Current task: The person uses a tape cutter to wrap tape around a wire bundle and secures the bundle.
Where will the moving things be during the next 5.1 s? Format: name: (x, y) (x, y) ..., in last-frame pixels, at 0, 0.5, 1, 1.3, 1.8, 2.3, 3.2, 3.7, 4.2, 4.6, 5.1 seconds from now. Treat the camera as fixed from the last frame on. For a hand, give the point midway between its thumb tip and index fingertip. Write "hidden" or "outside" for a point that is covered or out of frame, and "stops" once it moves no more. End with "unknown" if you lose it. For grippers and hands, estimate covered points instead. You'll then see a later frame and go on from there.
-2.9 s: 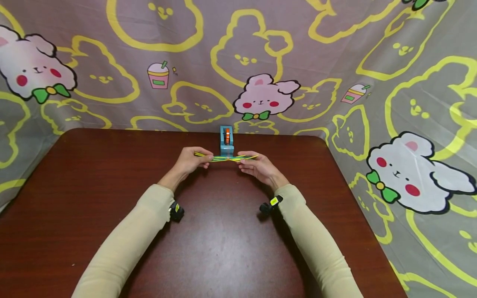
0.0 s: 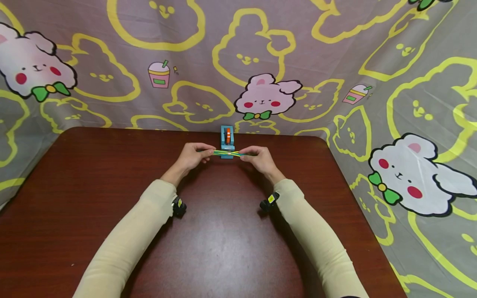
right hand: (239, 155) (235, 153) (232, 155) stops

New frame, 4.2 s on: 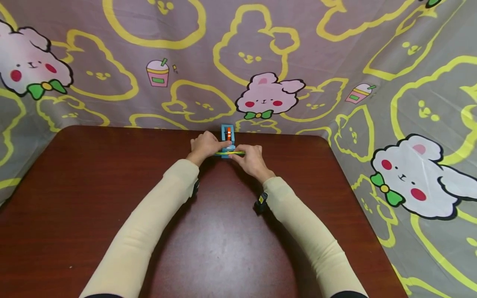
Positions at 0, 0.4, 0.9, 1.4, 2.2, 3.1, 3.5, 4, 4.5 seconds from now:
green and yellow wire bundle: (227, 153) (227, 153) (226, 153) (226, 156) (225, 157) (227, 162) stops
left hand: (223, 147) (222, 146) (223, 147) (224, 147) (218, 151) (216, 163) stops
right hand: (230, 155) (230, 155) (230, 156) (231, 158) (232, 161) (233, 164) (234, 161) (230, 166) (230, 163)

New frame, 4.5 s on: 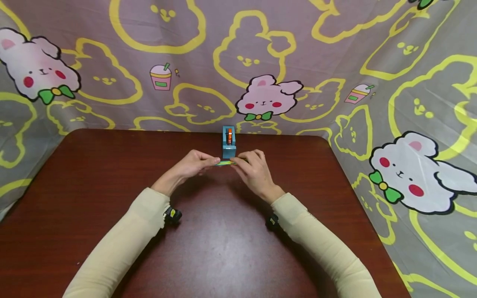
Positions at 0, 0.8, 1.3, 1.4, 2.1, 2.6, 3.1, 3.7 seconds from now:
left hand: (219, 163) (220, 163) (221, 167) (222, 169) (220, 167) (215, 165) (208, 163) (205, 164)
right hand: (230, 163) (230, 163) (231, 174) (231, 178) (237, 174) (242, 163) stops

